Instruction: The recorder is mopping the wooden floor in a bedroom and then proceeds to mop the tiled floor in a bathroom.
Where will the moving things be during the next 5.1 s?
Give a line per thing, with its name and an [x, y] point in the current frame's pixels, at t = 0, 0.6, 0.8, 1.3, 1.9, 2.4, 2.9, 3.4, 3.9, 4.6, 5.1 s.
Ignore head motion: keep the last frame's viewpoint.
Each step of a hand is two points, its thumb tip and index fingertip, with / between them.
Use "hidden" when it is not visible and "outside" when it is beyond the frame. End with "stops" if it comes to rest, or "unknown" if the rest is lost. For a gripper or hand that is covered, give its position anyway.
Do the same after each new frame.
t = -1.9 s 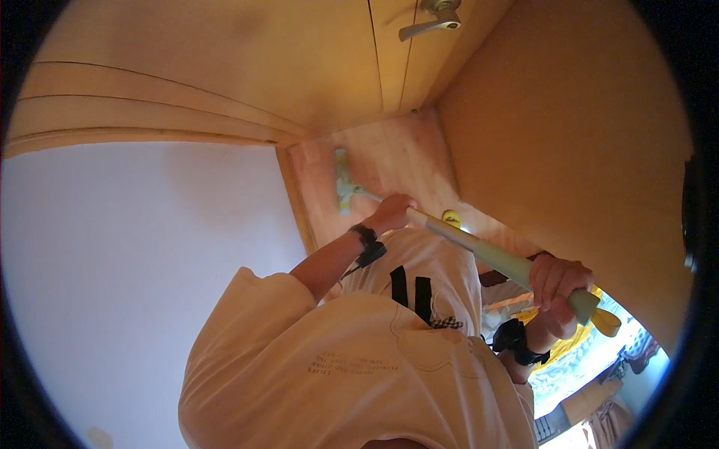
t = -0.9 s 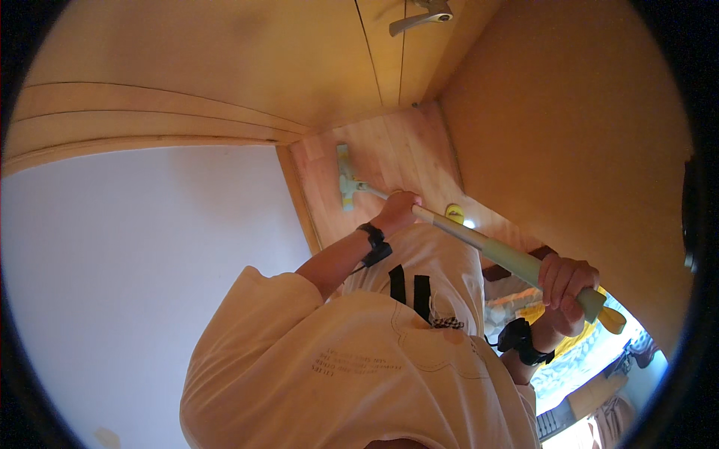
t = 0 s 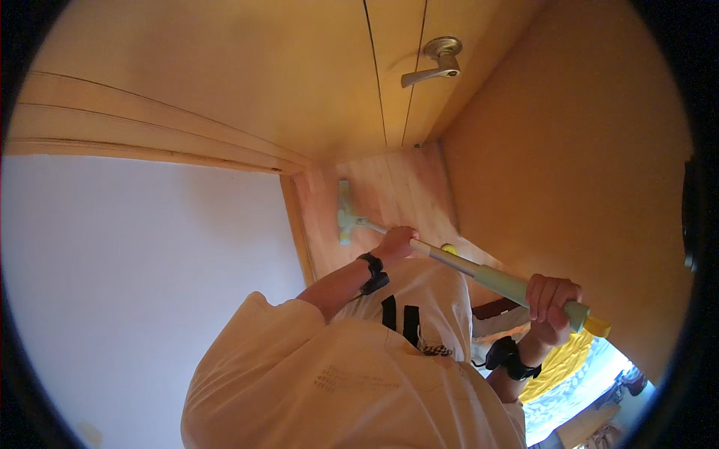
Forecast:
mint green sponge mop: [425, 248] [425, 249] [424, 246] [415, 244] [420, 229] [452, 244] [431, 248] [407, 248] [410, 248] [402, 227] [437, 239]
left hand: [414, 249]/[414, 241] [417, 246]/[418, 240] [416, 244]/[418, 238] [403, 243]/[407, 238] [407, 229]/[414, 224] [439, 243]/[446, 236] [421, 245]/[424, 237] [394, 242]/[399, 236] [401, 244]/[405, 239] [387, 221]/[388, 216] [428, 231]/[431, 230]
right hand: [553, 313]/[556, 317] [554, 313]/[556, 315] [554, 312]/[555, 316] [537, 313]/[547, 315] [565, 298]/[564, 307] [577, 347]/[571, 357] [573, 336]/[573, 345] [540, 308]/[546, 311] [547, 310]/[548, 316] [528, 285]/[535, 291] [576, 325]/[572, 337]

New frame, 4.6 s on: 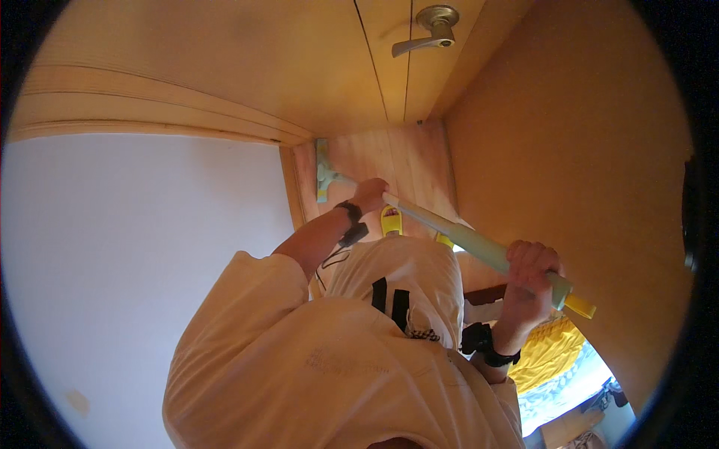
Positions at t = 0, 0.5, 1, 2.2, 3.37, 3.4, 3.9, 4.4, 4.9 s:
mint green sponge mop: [399, 203] [434, 220] [427, 235] [399, 226] [303, 325] [303, 323] [294, 323] [295, 328] [311, 278]
left hand: [385, 199]/[385, 194] [425, 214]/[428, 213] [417, 228]/[415, 224] [410, 228]/[418, 223] [336, 284]/[334, 281] [336, 283]/[334, 280] [328, 291]/[315, 283] [325, 289]/[312, 280] [348, 238]/[343, 234]
right hand: [528, 275]/[535, 283] [573, 326]/[567, 339] [560, 345]/[560, 352] [495, 354]/[502, 353] [289, 425]/[296, 423] [291, 421]/[297, 419] [265, 396]/[264, 389] [266, 409]/[265, 404] [299, 366]/[310, 353]

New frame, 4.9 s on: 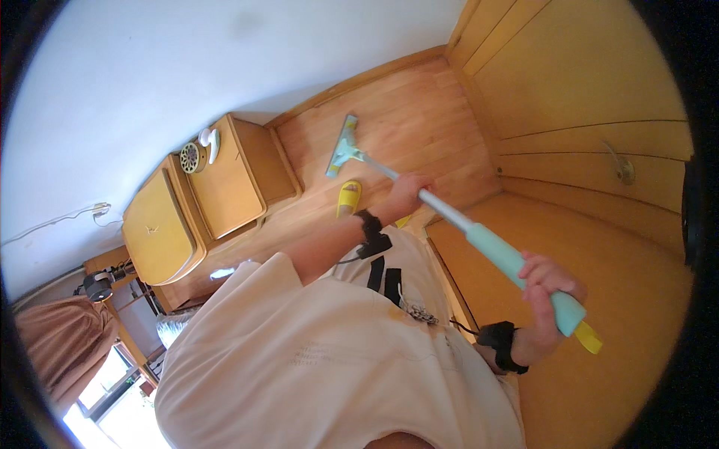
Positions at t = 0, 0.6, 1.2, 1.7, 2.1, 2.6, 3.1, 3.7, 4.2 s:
mint green sponge mop: [433, 201] [414, 189] [311, 117] [447, 167] [485, 205] [405, 179] [406, 197] [487, 232] [448, 194]
left hand: [425, 196]/[430, 191] [425, 191]/[425, 188] [329, 137]/[330, 124] [431, 185]/[437, 182] [465, 217]/[469, 215] [384, 190]/[386, 187] [388, 202]/[391, 197] [457, 228]/[462, 226] [410, 186]/[412, 184]
right hand: [535, 293]/[540, 293] [578, 361]/[586, 354] [352, 87]/[387, 97] [595, 265]/[591, 280] [599, 363]/[592, 375] [543, 272]/[554, 278] [519, 288]/[530, 296] [563, 369]/[563, 375] [544, 290]/[548, 299]

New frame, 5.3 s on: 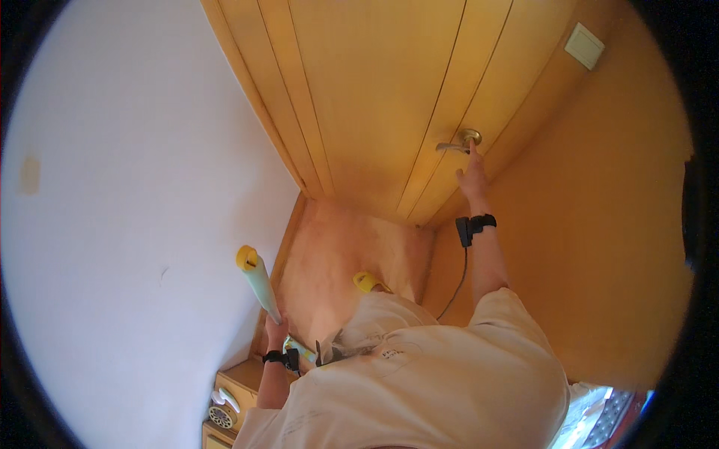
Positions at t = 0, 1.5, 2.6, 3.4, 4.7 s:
mint green sponge mop: [272, 312] [273, 319] [293, 312] [303, 329] [324, 361]
wooden door with lever handle: [388, 112] [357, 127] [351, 133] [329, 115] [265, 121]
left hand: [283, 314]/[283, 314] [284, 320]/[283, 320] [301, 314]/[299, 315] [317, 320]/[315, 321] [321, 337]/[326, 345]
right hand: [461, 171]/[474, 143] [435, 170]/[442, 158] [393, 198]/[400, 176] [379, 210]/[384, 179] [354, 274]/[311, 205]

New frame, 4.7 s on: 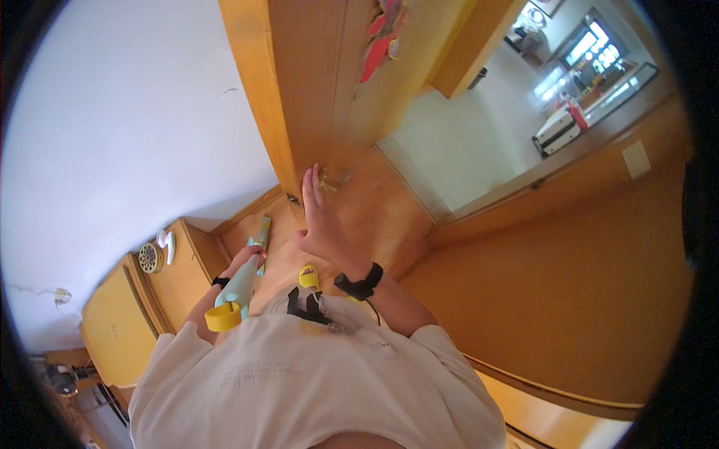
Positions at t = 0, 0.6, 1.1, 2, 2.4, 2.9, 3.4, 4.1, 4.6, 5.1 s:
mint green sponge mop: [252, 267] [217, 265] [209, 252] [299, 186] [345, 179] [362, 167] [371, 147] [363, 238] [354, 191] [398, 108]
wooden door with lever handle: [343, 95] [321, 91] [304, 71] [285, 76] stops
left hand: [263, 252]/[262, 259] [236, 254]/[239, 255] [230, 246]/[230, 241] [297, 196]/[296, 197] [343, 189]/[341, 188] [351, 189]/[351, 188] [360, 172]/[361, 171] [366, 259]/[365, 258] [351, 211]/[351, 210] [395, 117]/[396, 118]
right hand: [303, 224]/[310, 170] [271, 194]/[257, 152] [242, 167]/[226, 148] [308, 83]/[314, 111] [404, 98]/[384, 102] [432, 98]/[420, 97] [432, 75]/[413, 77] [383, 134]/[368, 149] [391, 85]/[374, 97] [454, 33]/[437, 36]

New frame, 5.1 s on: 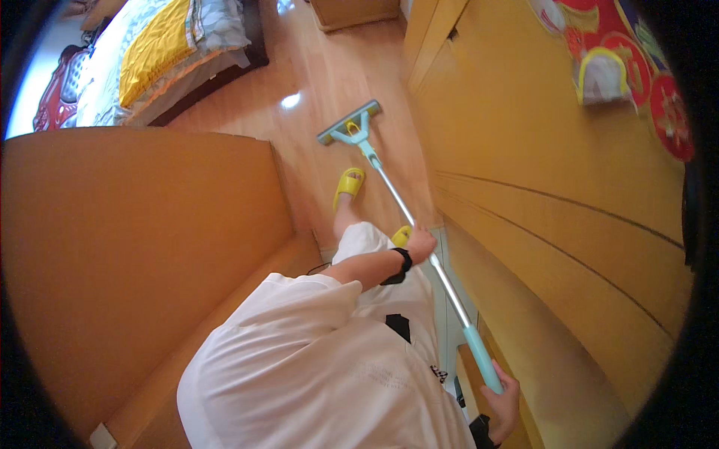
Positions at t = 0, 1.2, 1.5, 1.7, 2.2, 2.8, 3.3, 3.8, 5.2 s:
mint green sponge mop: [428, 250] [298, 173] [358, 223] [414, 278] [435, 310] [395, 214] [408, 298] [417, 328] [410, 348]
left hand: [425, 246]/[424, 248] [293, 168]/[294, 157] [354, 216]/[353, 208] [413, 279]/[411, 275] [435, 328]/[437, 327] [389, 215]/[390, 204] [411, 322]/[414, 310] [419, 349]/[424, 344] [412, 370]/[422, 361]
right hand: [485, 389]/[496, 362] [337, 235]/[335, 210] [413, 310]/[413, 286] [461, 376]/[463, 356] [461, 420]/[469, 403] [417, 301]/[422, 281] [430, 394]/[434, 378] [438, 415]/[443, 402] [440, 423]/[445, 409]

